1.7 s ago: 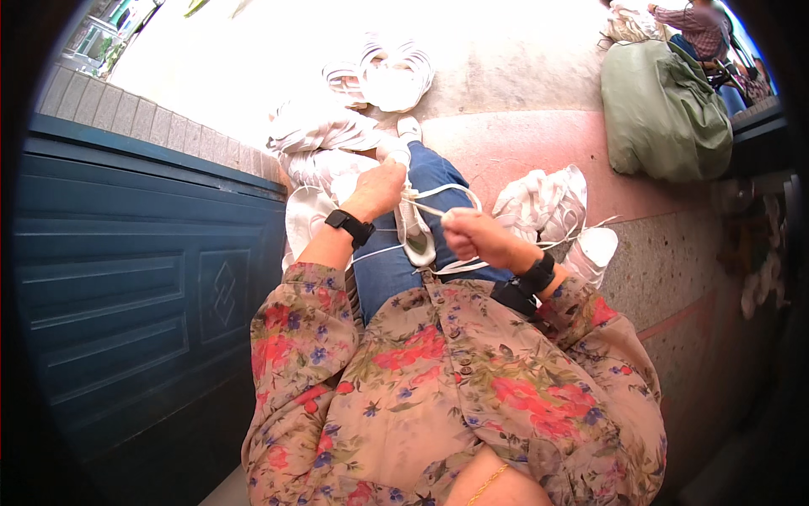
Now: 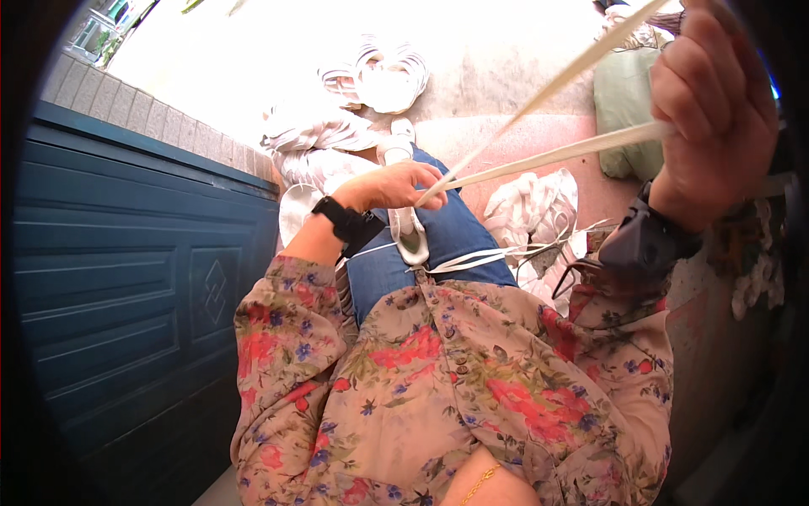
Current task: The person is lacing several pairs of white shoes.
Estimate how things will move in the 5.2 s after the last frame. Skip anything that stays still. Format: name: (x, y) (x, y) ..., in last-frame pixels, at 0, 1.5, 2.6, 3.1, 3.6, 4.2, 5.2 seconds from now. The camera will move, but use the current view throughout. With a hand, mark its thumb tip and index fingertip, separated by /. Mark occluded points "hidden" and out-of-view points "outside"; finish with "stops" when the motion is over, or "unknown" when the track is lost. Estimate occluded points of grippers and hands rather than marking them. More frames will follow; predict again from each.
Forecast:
white sneaker upper: (406, 223) (395, 202) (396, 202) (394, 200) (395, 199) (397, 201) (402, 209)
white shoelace: (474, 177) (396, 193) stops
left hand: (428, 195)/(437, 187) (410, 223)/(407, 231) (404, 230)/(407, 233) (401, 229)/(405, 230) (417, 222)/(415, 227) (391, 232)/(390, 223) (389, 220)/(385, 230)

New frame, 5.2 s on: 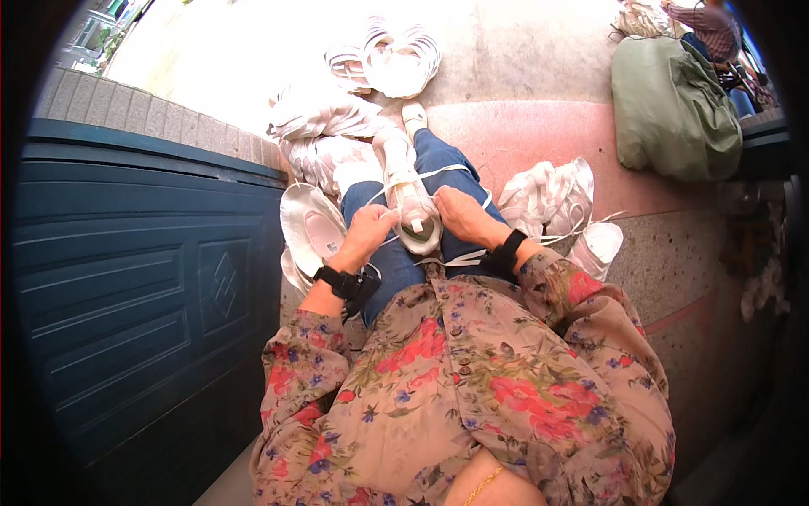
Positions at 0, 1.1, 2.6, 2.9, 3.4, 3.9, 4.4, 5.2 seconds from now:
white shoelace: (404, 181) (405, 180) (403, 178) (408, 178) (405, 179) (406, 181) (423, 185) (427, 181)
left hand: (398, 214)/(394, 224) (385, 203)/(386, 199) (382, 190)/(380, 195) (388, 193)/(389, 195) (403, 204)/(389, 200) (391, 198)/(391, 191) (413, 168)/(404, 171) (422, 178)/(415, 173)
right hand: (436, 205)/(438, 200) (430, 188)/(434, 191) (429, 189)/(428, 188) (426, 187)/(428, 186) (425, 191)/(431, 188) (423, 194)/(422, 192) (431, 203)/(429, 202) (428, 208)/(426, 203)

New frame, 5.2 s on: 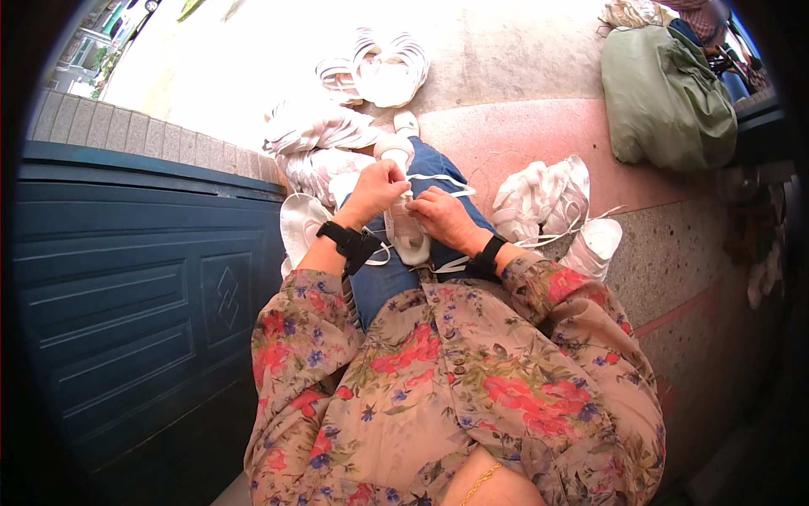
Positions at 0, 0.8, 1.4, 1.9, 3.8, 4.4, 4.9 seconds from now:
white sneaker upper: (406, 220) (407, 221) (399, 212) (396, 208) (406, 225) (400, 210) (398, 204)
white shoelace: (412, 190) (459, 185) (401, 199) (382, 200) (455, 197) (399, 204) (377, 197)
left hand: (407, 186)/(400, 183) (420, 187)/(417, 184) (371, 197)/(374, 183) (370, 202)/(369, 203) (410, 201)/(412, 197) (316, 153)/(328, 171) (272, 198)/(279, 191)
right hand: (415, 216)/(412, 211) (727, 142)/(718, 127) (430, 188)/(430, 191) (394, 206)/(395, 203) (685, 151)/(680, 178) (458, 183)/(455, 182) (412, 222)/(419, 231)

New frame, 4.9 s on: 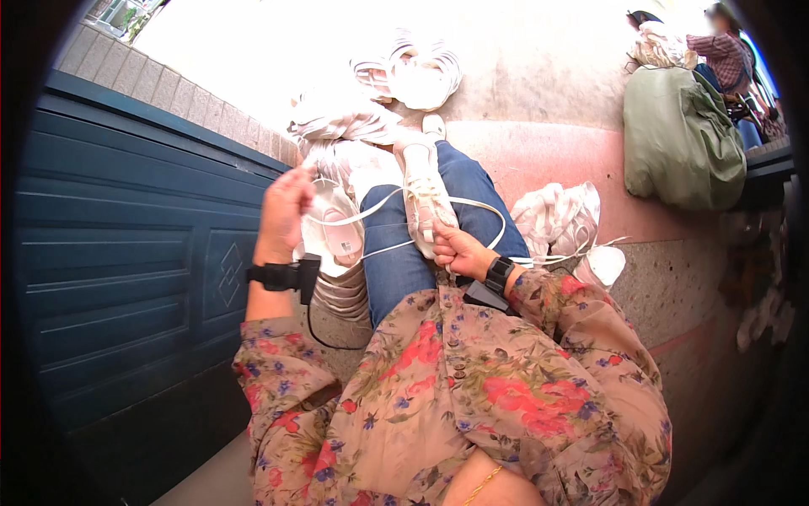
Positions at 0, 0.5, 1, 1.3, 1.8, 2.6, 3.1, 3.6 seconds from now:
white shoelace: (411, 191) (426, 201) (427, 203) (429, 201) (433, 202) (428, 200) (456, 203) (429, 201)
left hand: (306, 174)/(314, 169) (415, 211)/(413, 210) (414, 204)/(412, 206) (420, 207)/(424, 214) (427, 210)/(422, 210) (427, 209)/(426, 218) (441, 221)/(441, 202) (419, 225)/(416, 222)
right hand: (435, 222)/(441, 232) (446, 226)/(447, 237) (445, 226)/(449, 237) (444, 225)/(448, 236) (444, 232)/(451, 240) (433, 210)/(434, 202) (486, 198)/(481, 197) (459, 203)/(461, 207)

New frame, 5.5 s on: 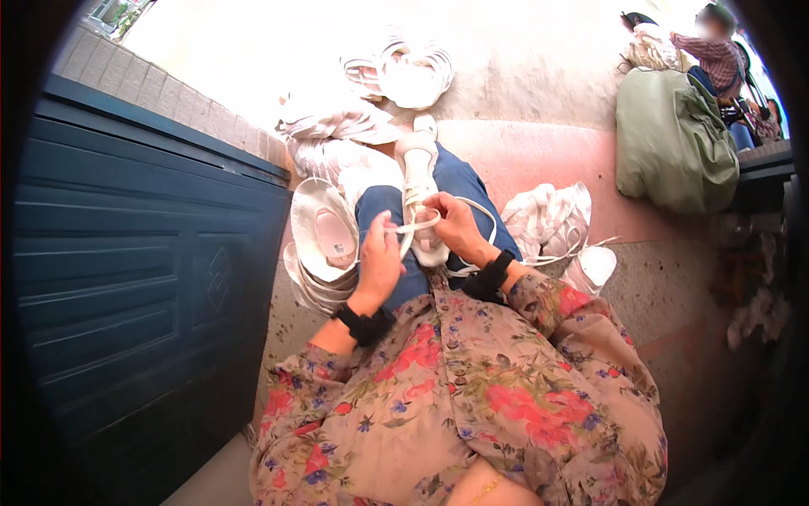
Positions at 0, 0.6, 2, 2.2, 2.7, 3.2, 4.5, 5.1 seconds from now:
left hand: (397, 235)/(396, 219) (409, 211)/(409, 188) (410, 214)/(401, 185) (415, 214)/(402, 187) (212, 263)/(203, 245) (334, 220)/(331, 206) (329, 219)/(339, 220) (380, 241)/(374, 235)
right hand: (426, 213)/(426, 206) (424, 213)/(426, 208) (426, 213)/(425, 206) (427, 212)/(424, 208) (586, 222)/(582, 221) (482, 207)/(480, 194) (522, 173)/(507, 163) (477, 241)/(466, 233)

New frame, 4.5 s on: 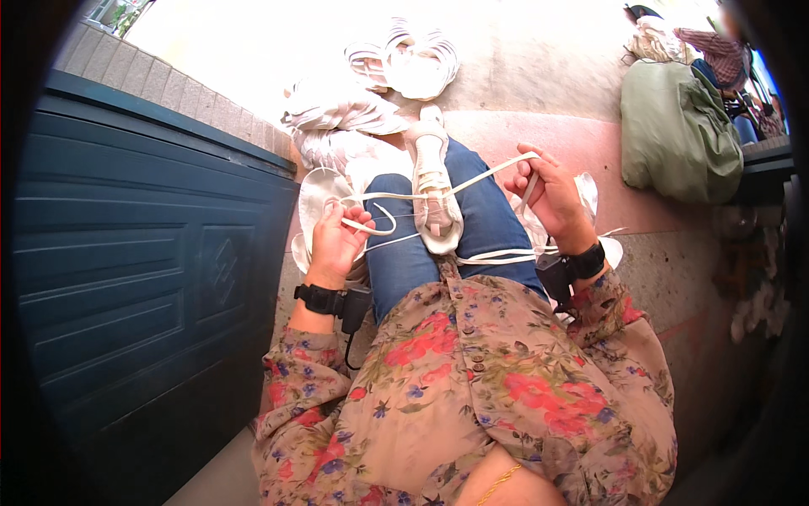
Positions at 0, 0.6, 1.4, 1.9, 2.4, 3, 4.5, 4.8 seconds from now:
left hand: (338, 207)/(347, 208) (390, 229)/(383, 223) (406, 210)/(402, 211) (407, 201)/(403, 202) (409, 199)/(405, 200) (418, 203)/(413, 204) (417, 210)/(422, 199) (418, 212)/(422, 201)
right hand: (532, 159)/(518, 150) (487, 229)/(476, 221) (481, 218)/(479, 217) (463, 197)/(463, 200) (453, 198)/(456, 201) (452, 215)/(457, 204) (440, 202)/(444, 200) (436, 199)/(440, 198)

